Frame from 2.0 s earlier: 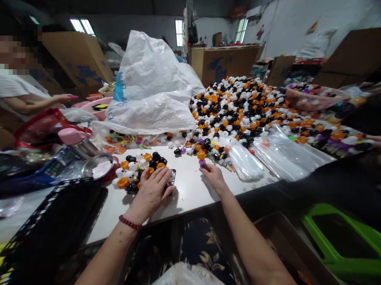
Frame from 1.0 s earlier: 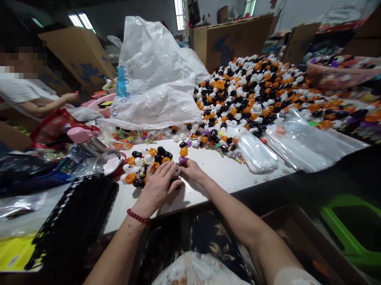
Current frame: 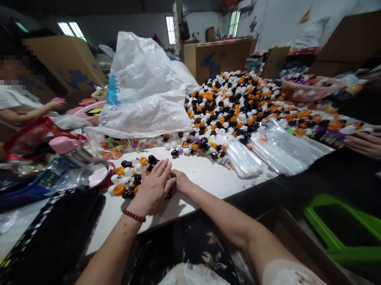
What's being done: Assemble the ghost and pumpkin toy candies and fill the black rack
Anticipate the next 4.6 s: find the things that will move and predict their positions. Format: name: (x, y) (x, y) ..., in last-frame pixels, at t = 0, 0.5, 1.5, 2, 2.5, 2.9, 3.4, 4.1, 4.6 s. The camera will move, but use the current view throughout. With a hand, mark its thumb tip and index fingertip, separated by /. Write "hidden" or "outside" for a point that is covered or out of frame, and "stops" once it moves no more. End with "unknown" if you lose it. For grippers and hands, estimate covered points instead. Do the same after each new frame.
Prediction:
black rack filled with toy candies: (142, 179) (142, 179) (142, 179) (142, 179) (142, 179) (142, 179) (142, 179) (146, 181) (137, 202)
orange pumpkin toy candy: hidden hidden hidden hidden hidden hidden hidden (168, 170) (164, 194)
white ghost toy candy: hidden (220, 148) (186, 164) (178, 164) (172, 165) (168, 164) hidden hidden (170, 185)
left hand: (173, 178)/(173, 167) (173, 179)/(173, 169) (172, 181)/(173, 169) (173, 182)/(172, 168) (173, 182)/(172, 168) (173, 183)/(172, 167) (171, 179)/(169, 165) (160, 171)/(160, 158) (122, 221)/(131, 204)
right hand: (167, 182)/(168, 182) (217, 150)/(222, 148) (178, 169)/(180, 167) unknown

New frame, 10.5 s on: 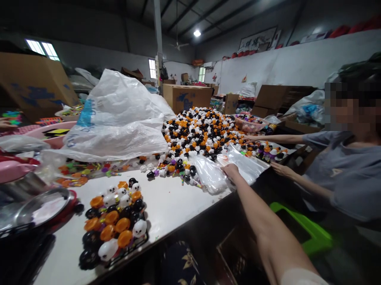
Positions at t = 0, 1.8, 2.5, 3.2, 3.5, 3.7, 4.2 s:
clear plastic bag: hidden (192, 169) (192, 208) (205, 224) (178, 218) (177, 201) (121, 159)

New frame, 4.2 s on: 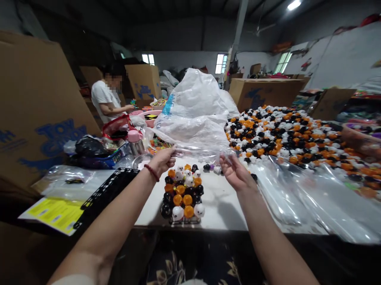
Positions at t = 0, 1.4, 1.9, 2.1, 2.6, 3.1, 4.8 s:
black rack filled with toy candies: (183, 195) (185, 195) (185, 190) (186, 194) (187, 205) (188, 210) (188, 210)
clear plastic bag: (195, 144) (186, 168) (186, 168) (186, 166) (188, 172) (187, 168) (186, 198)
right hand: (232, 155)/(231, 156) (195, 181)/(195, 182) (198, 173)/(192, 178) (196, 181)/(196, 177) (203, 186)/(201, 184) (205, 178)/(204, 183) unknown

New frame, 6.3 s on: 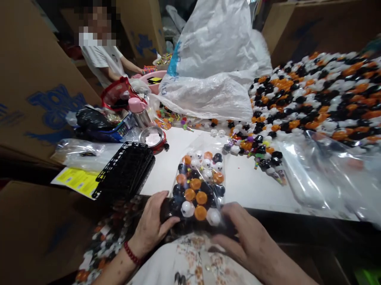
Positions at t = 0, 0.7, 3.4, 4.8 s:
clear plastic bag: (199, 184) (199, 181) hidden (204, 192)
small white paper label: hidden hidden (147, 135) (203, 201)
left hand: (175, 215)/(168, 193) (181, 210)/(184, 191) (152, 133)/(146, 139) (174, 188)/(170, 194)
right hand: (218, 231)/(219, 215) (203, 180)/(196, 167) unknown

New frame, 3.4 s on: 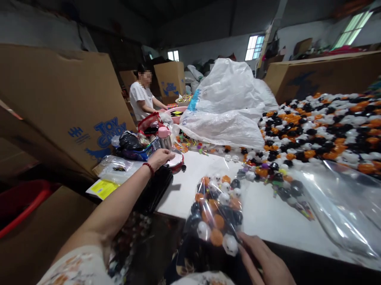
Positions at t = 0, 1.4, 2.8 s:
black rack filled with toy candies: (214, 214) (220, 213) (169, 231)
orange pumpkin toy candy: (216, 237) (217, 239) (164, 215)
white ghost toy candy: (230, 245) (229, 249) (180, 216)
clear plastic bag: hidden (224, 212) outside
small white paper label: (174, 156) (223, 221) hidden
left hand: (178, 155)/(172, 159) (196, 205)/(191, 211) (125, 179)/(118, 200)

